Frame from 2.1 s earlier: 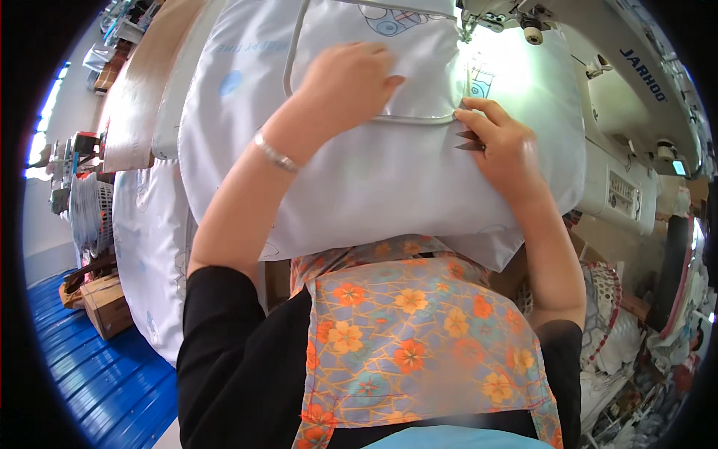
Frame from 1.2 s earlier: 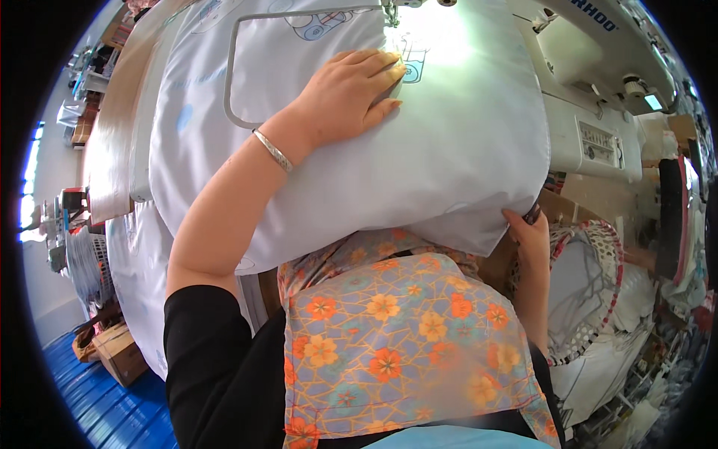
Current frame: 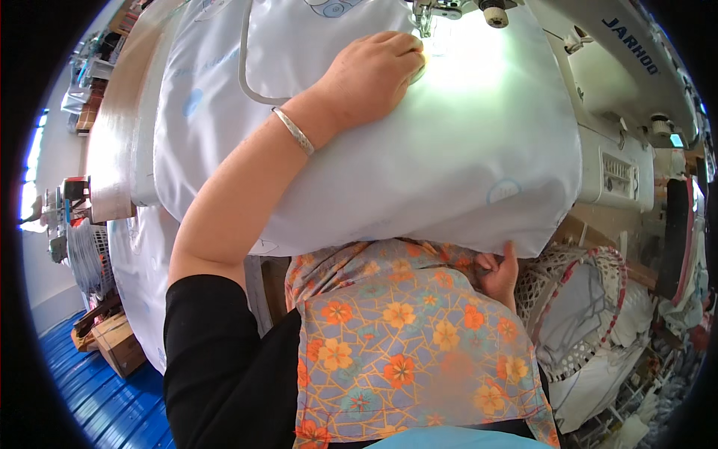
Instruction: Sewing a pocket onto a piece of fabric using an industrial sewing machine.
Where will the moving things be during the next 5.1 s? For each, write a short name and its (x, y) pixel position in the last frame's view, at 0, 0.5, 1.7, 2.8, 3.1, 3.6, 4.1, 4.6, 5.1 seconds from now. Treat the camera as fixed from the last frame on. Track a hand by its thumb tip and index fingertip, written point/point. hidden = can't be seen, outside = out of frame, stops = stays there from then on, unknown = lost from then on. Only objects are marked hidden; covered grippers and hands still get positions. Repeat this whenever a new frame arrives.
white puppy-print fabric panel: (376, 137) (379, 134) (367, 149) (378, 151) (375, 155) (374, 152) (383, 163) (390, 154) (389, 143)
gray-trimmed pocket with puppy print: (320, 43) (315, 36) (306, 52) (322, 60) (322, 55) (327, 54) (336, 62) (339, 56) (340, 43)
small dark thread snips: hidden hidden (572, 232) (612, 192) (607, 227) (612, 206) (598, 250) (599, 247) (526, 257)
left hand: (406, 70)/(422, 61) (398, 64)/(413, 56) (398, 59)/(409, 45) (420, 69)/(416, 56) (418, 79)/(422, 57) (413, 82)/(423, 60) (420, 96)/(430, 68) (410, 88)/(428, 64) (414, 80)/(426, 63)
right hand: (504, 242)/(501, 238) (502, 248)/(513, 237) (550, 214)/(553, 208) (591, 183)/(601, 162) (589, 216)/(601, 192) (596, 196)/(602, 178) (582, 241)/(593, 218) (581, 236)/(593, 217) (543, 233)/(547, 228)

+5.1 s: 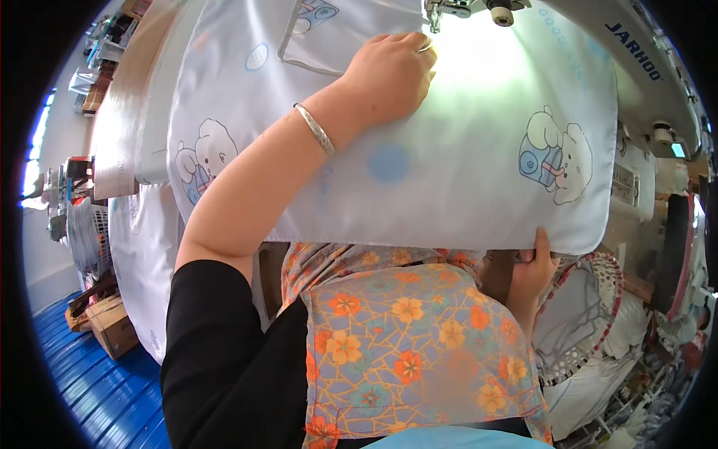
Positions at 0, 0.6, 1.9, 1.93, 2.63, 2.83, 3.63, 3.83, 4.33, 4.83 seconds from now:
white puppy-print fabric panel: (393, 132) (395, 114) (380, 127) (380, 128) (368, 124) (360, 134) (351, 127) (352, 117) (360, 95) (328, 105)
gray-trimmed pocket with puppy print: (350, 31) (349, 18) (312, 33) (312, 32) (324, 45) (317, 53) (335, 48) (339, 38) (351, 19) (342, 20)
small dark thread snips: (524, 257) (555, 237) (474, 241) (478, 241) (573, 181) (554, 168) (444, 113) (444, 94) (461, 69) (387, 49)
left hand: (420, 71)/(433, 56) (408, 58)/(423, 46) (404, 61)/(414, 51) (405, 62)/(415, 52) (422, 65)/(424, 51) (416, 73)/(424, 53) (240, 97)/(255, 81) (241, 82)/(258, 67) (254, 54)/(273, 39) (241, 62)/(244, 52)
right hand: (542, 234)/(546, 230) (540, 207)/(560, 198) (444, 238)/(436, 229) (451, 237)/(443, 227) (549, 178)/(543, 166) (553, 115)/(553, 97) (445, 105)/(431, 92) (446, 89)/(430, 73) (464, 69)/(447, 50) (492, 89)/(475, 69)

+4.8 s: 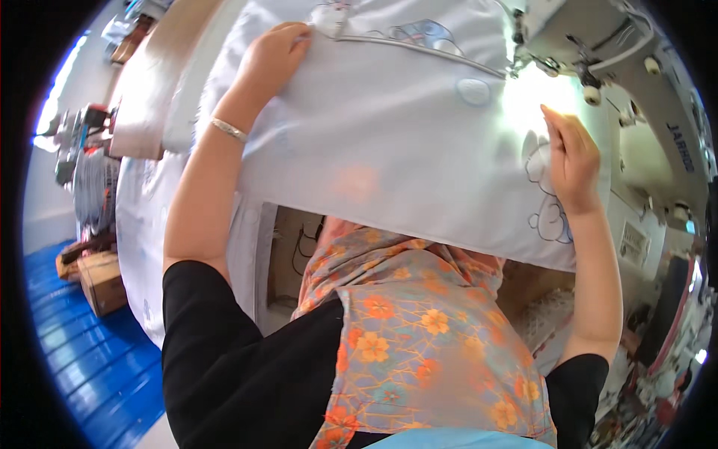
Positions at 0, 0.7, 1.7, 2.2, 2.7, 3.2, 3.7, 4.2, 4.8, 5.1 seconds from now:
white puppy-print fabric panel: (393, 107) (375, 92) outside hidden hidden hidden hidden hidden hidden hidden
gray-trimmed pocket with puppy print: (426, 25) (432, 1) outside hidden hidden hidden hidden hidden hidden hidden
white puppy-print fabric panel: (144, 230) (144, 230) (144, 230) (144, 230) (152, 253) (163, 190) (315, 184) (404, 151) (401, 119) (402, 116)
small dark thread snips: (461, 65) (356, 29) (609, 140) (616, 136) (617, 150) (617, 166) (448, 171) (563, 215) hidden hidden
left hand: (304, 39)/(307, 30) (331, 24)/(332, 22) (398, 5)/outside (261, 179)/(251, 159) (183, 212)/(176, 212) (203, 47)/(206, 35) (471, 60)/(480, 41) (415, 63)/(424, 38) (209, 88)/(197, 79) (210, 84)/(204, 77)
right hand: (551, 130)/(542, 108) (351, 35)/(364, 23) (602, 125)/(601, 108) (603, 125)/(597, 111) (602, 120)/(595, 107) (594, 139)/(590, 122) (460, 169)/(444, 142) (562, 206)/(550, 187) (590, 257)/(587, 246) (592, 255)/(590, 240)

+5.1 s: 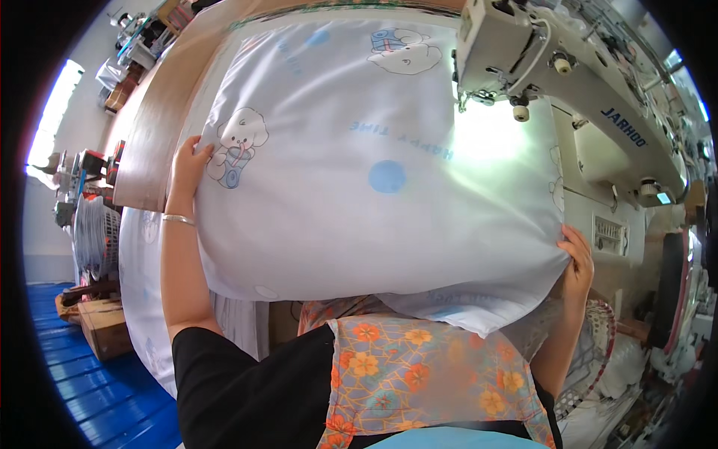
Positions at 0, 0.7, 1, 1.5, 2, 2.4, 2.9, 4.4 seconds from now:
white puppy-print fabric panel: (376, 168) (392, 189) (390, 194) (395, 208) (443, 220) (432, 202) (394, 245) (394, 245)
gray-trimmed pocket with blue dot: hidden hidden hidden hidden (558, 348) (587, 330) (373, 238) (369, 268)
small dark thread snips: hidden (573, 260) hidden hidden hidden (619, 322) (391, 297) (494, 191)
left hand: (212, 145)/(205, 137) (203, 141)/(195, 132) (186, 210)/(180, 201) (195, 217)/(186, 202) (372, 170)/(383, 131) (449, 272)/(477, 240) (450, 188)/(453, 158) (439, 192)/(443, 185)
right hand: (568, 257)/(562, 244) (566, 253)/(561, 242) (525, 297)/(526, 287) (514, 287)/(518, 286) (540, 324)/(543, 326) (606, 311)/(610, 302) (400, 296)/(387, 282) (465, 196)/(465, 190)

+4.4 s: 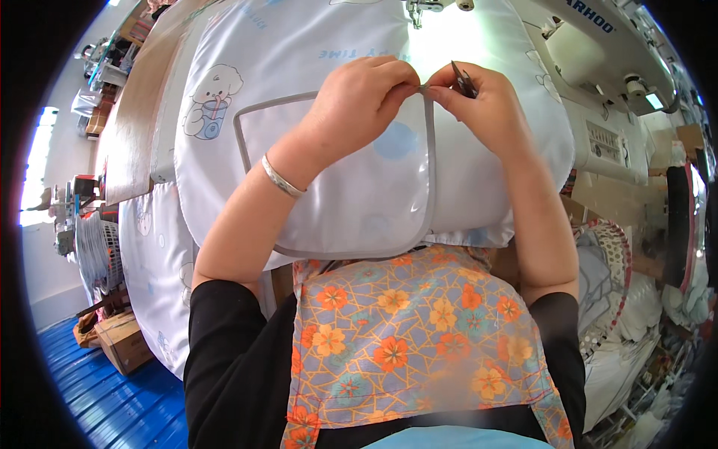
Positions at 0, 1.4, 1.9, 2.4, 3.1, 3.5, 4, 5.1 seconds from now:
white puppy-print fabric panel: (376, 140) (375, 117) (374, 116) (363, 125) (344, 119) (349, 115) (361, 118) (371, 140)
gray-trimmed pocket with blue dot: (348, 177) (338, 77) (347, 83) (339, 66) (333, 53) (341, 53) (346, 53) (334, 56)
small dark thread snips: (463, 81) (449, 61) (434, 95) (427, 83) (432, 107) (433, 112) (430, 116) (541, 223)
left hand: (405, 87)/(408, 81) (422, 60)/(416, 43) (277, 123)/(275, 94) (178, 191)/(171, 183) (274, 114)/(287, 96) (321, 76)/(316, 53) (326, 69)/(319, 55) (413, 89)/(422, 76)
right hand: (433, 89)/(434, 85) (447, 62)/(436, 50) (445, 91)/(425, 73) (437, 78)/(419, 63) (437, 98)/(421, 85) (434, 101)/(422, 89) (436, 109)/(420, 93) (520, 220)/(524, 217)

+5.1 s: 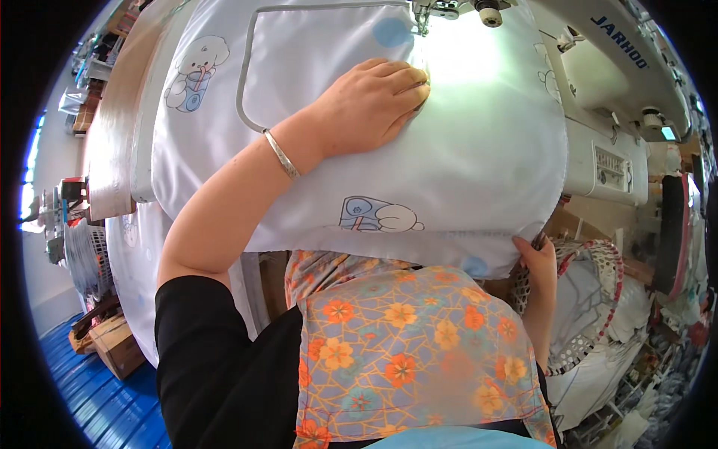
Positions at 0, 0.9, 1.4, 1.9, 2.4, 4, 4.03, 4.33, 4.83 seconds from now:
white puppy-print fabric panel: (365, 157) (365, 133) (372, 130) (379, 130) (379, 142) (382, 143) (381, 142) (378, 143) (370, 138)
gray-trimmed pocket with blue dot: (323, 65) (324, 41) (319, 32) (319, 32) (318, 43) (329, 53) (328, 52) (328, 51) (330, 46)
small dark thread snips: (537, 241) (516, 275) (535, 251) (557, 219) (592, 135) (591, 194) (589, 196) (589, 214) (568, 233)
left hand: (414, 107)/(425, 91) (403, 70)/(421, 60) (397, 55)/(411, 46) (404, 54)/(415, 45) (407, 58)/(414, 46) (414, 67)/(417, 52) (412, 68)/(416, 53) (408, 75)/(422, 59) (427, 78)/(430, 59)
right hand: (516, 238)/(520, 234) (515, 250)/(518, 248) (520, 236)/(522, 237) (540, 204)/(561, 187) (576, 134)/(589, 115) (574, 188)/(577, 166) (575, 188)/(579, 166) (571, 210)/(573, 186) (549, 242)/(550, 236)

